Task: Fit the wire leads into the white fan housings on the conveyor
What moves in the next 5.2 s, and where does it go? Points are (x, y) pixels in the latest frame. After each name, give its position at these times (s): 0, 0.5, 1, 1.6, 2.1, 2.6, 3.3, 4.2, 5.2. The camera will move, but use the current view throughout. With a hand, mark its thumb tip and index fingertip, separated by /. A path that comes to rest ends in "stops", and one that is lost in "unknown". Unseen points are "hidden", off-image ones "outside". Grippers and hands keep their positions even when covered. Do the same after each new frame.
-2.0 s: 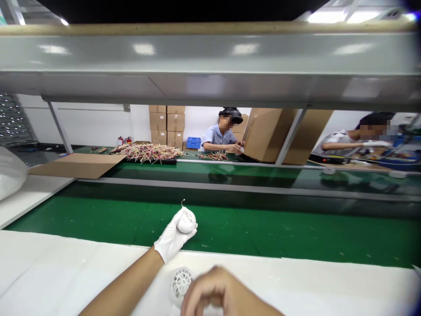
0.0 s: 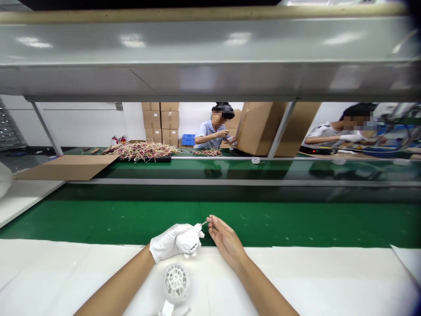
left hand: (187, 221)/(196, 225) (186, 220)/(193, 221) (200, 234)/(197, 224) (208, 246)/(204, 231) (203, 236)/(204, 229) (198, 234)/(201, 228) (204, 236)/(203, 229) (195, 238)/(199, 226) unknown
right hand: (213, 218)/(211, 216) (212, 219)/(210, 216) (206, 224)/(206, 221) (206, 225)/(207, 218) (205, 227)/(203, 225) (206, 227)/(202, 223) (205, 226)/(205, 226) (203, 228)/(201, 225) (177, 307)/(170, 312)

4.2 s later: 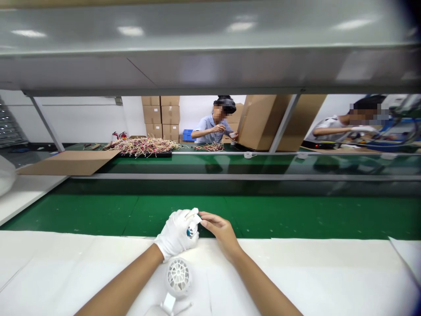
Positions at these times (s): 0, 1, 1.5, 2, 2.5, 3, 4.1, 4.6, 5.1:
white fan housing with wire leads: (178, 275) (178, 275) (179, 265) (161, 257) (179, 220) (186, 222) hidden hidden hidden
right hand: (203, 221)/(201, 218) (178, 293)/(172, 298) unknown

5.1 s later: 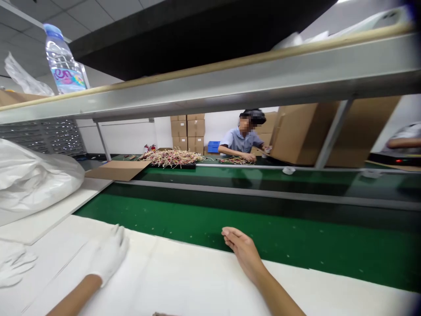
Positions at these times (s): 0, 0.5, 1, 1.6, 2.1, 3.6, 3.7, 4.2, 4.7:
left hand: (140, 231)/(136, 223) (222, 229)/(219, 215) (217, 229)/(214, 213) (216, 230)/(213, 222) (216, 229)/(214, 226) (219, 231)/(219, 231) (217, 225)/(218, 220) (215, 227)/(213, 229) (210, 219)/(209, 209)

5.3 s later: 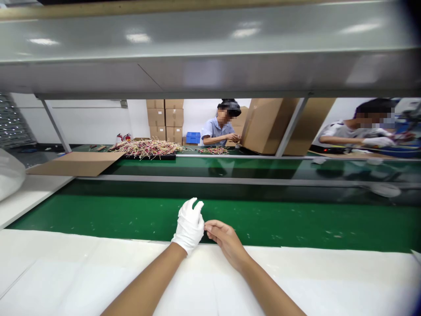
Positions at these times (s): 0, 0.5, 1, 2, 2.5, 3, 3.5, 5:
left hand: (197, 215)/(201, 203) (196, 214)/(196, 204) (197, 215)/(198, 208) (197, 215)/(197, 212) (199, 216)/(198, 211) (200, 216)/(199, 210) (201, 220)/(197, 216) (203, 219)/(200, 214)

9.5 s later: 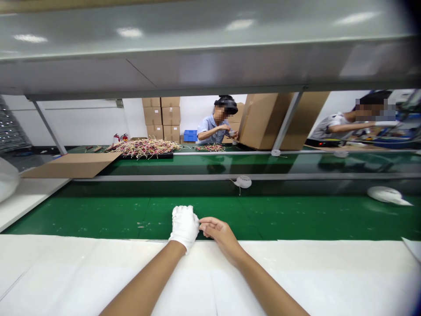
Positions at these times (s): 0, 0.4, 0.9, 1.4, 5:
white fan housing with wire leads: (244, 182) (244, 182) (244, 182) (244, 182) (183, 220)
right hand: (201, 225)/(200, 222) (202, 225)/(199, 222) (202, 225)/(200, 222) (200, 226)/(199, 222) (209, 218)/(212, 212)

